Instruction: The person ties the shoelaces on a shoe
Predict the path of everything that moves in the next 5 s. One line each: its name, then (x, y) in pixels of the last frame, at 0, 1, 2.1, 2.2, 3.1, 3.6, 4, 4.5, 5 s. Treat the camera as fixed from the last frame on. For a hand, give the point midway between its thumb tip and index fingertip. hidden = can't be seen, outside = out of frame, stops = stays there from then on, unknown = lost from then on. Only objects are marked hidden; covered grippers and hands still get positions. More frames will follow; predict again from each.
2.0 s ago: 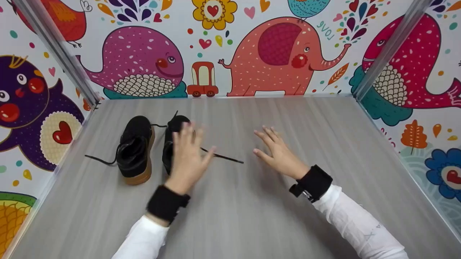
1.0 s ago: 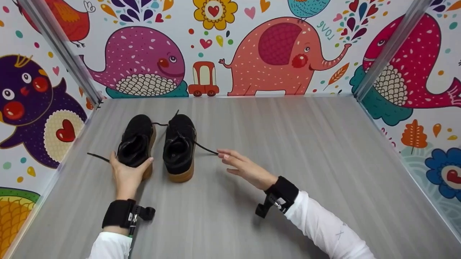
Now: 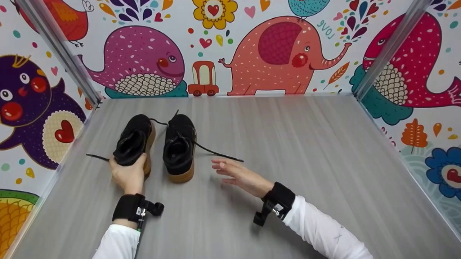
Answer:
black shoe with tan sole: (135, 144) (130, 137) (159, 112) (165, 111) (233, 123) (248, 135) (252, 145) (255, 166) (251, 182)
black shoelace: (135, 131) (129, 122) (162, 93) (169, 93) (241, 109) (256, 123) (259, 131) (256, 152) (252, 168)
left hand: (128, 155) (121, 149) (149, 127) (155, 128) (219, 145) (237, 162) (248, 178) (257, 207) (253, 217)

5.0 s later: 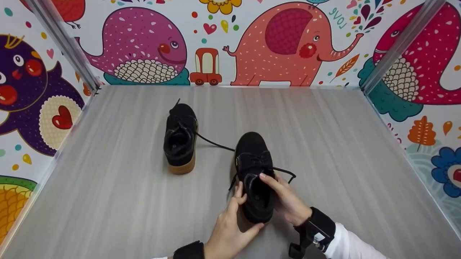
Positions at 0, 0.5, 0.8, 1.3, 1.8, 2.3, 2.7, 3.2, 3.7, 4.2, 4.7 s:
black shoe with tan sole: (254, 176) (253, 186) (253, 189) stops
black shoelace: (256, 162) (254, 172) (254, 174) (254, 176) (254, 176) stops
left hand: (255, 212) (252, 215) (251, 215) (249, 215) (228, 196) (229, 190) (225, 182) (218, 175) (207, 182) (217, 191) (235, 201)
right hand: (260, 176) (259, 184) (261, 185) (261, 188) (261, 190) (270, 182) (272, 182) unknown

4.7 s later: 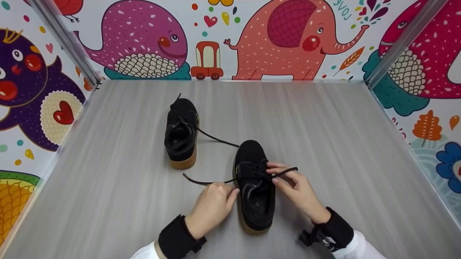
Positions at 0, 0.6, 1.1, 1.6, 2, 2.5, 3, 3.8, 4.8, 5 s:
black shoelace: (255, 176) (255, 174) (256, 169) (261, 164) (261, 157) (261, 151) (262, 143) (265, 140) stops
left hand: (236, 197) (239, 183) (247, 174) (249, 161) (249, 152) (251, 139) (262, 133) (274, 133) (259, 128) (258, 132)
right hand: (270, 179) (267, 178) (267, 177) (267, 165) (267, 154) (265, 143) (262, 139) (263, 142) (258, 146) (258, 146)

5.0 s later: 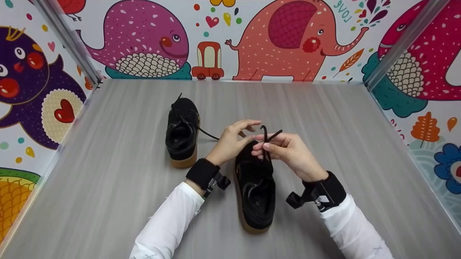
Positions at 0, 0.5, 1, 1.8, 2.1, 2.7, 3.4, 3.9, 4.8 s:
black shoelace: (267, 143) (266, 142) (267, 141) (261, 148) (260, 151) (255, 158) stops
left hand: (259, 132) (258, 134) (245, 130) (228, 141) (218, 147) (219, 172) (230, 182) (237, 177) (241, 170)
right hand: (259, 145) (258, 146) (262, 143) (263, 150) (262, 153) (260, 156) (257, 160) (256, 160) (260, 157)

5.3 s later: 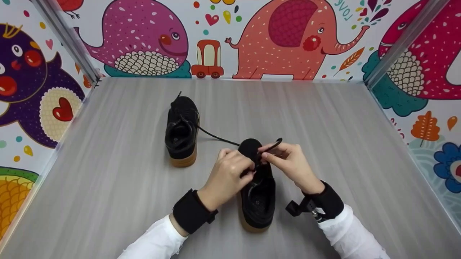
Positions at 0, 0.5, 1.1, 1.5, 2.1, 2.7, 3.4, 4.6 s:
black shoelace: (259, 158) (258, 159) (259, 159) (259, 160) (257, 160) (254, 161) (254, 167) (255, 174)
left hand: (252, 173) (255, 176) (255, 163) (257, 171) (252, 164) (230, 165) (210, 174) (189, 186)
right hand: (261, 156) (260, 159) (260, 160) (260, 160) (262, 160) (266, 159) (277, 164) (293, 172)

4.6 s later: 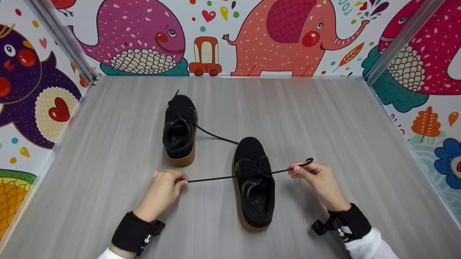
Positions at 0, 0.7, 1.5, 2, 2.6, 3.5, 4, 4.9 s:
black shoelace: (254, 173) (254, 173) (254, 173) (255, 173) (256, 170) (259, 161) (261, 154) (260, 150)
left hand: (187, 186) (195, 188) (218, 182) (239, 180) (239, 174) (251, 165) (260, 163) (263, 160)
right hand: (292, 171) (292, 170) (284, 174) (281, 170) (273, 167) (263, 157) (258, 155) (260, 153)

